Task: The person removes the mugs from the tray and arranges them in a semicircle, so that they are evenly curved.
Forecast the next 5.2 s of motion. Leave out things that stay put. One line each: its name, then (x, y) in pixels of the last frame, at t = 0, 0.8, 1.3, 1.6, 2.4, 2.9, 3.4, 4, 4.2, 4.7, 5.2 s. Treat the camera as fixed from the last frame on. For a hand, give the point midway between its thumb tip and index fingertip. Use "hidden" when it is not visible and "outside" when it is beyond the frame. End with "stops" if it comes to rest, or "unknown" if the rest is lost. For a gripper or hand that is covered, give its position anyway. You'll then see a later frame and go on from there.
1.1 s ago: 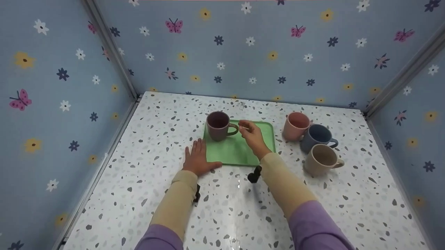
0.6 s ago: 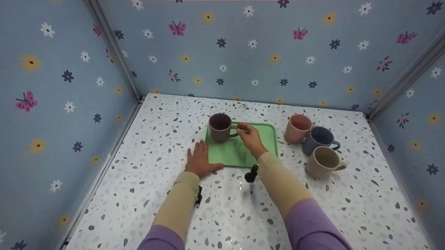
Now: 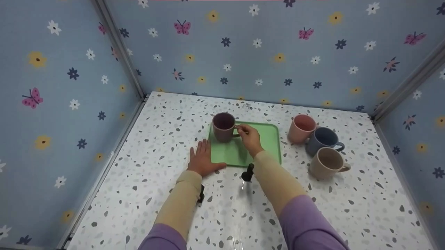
dark mauve mug: (224, 127) (234, 133) (242, 138) (245, 139) (245, 139) (247, 140) (255, 143) (269, 154) (275, 157) (286, 165) (295, 170)
right hand: (233, 125) (243, 130) (251, 135) (254, 136) (252, 135) (255, 137) (264, 140) (278, 151) (284, 155) (296, 163) (305, 168)

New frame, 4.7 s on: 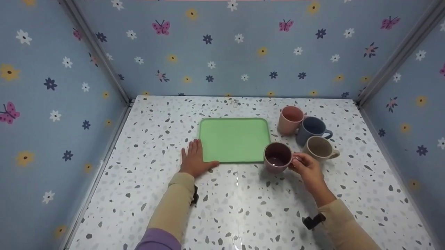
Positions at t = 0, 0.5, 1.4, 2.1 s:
dark mauve mug: (277, 158) (286, 161) (294, 162) (297, 161)
right hand: (286, 154) (296, 159) (301, 161) (305, 161)

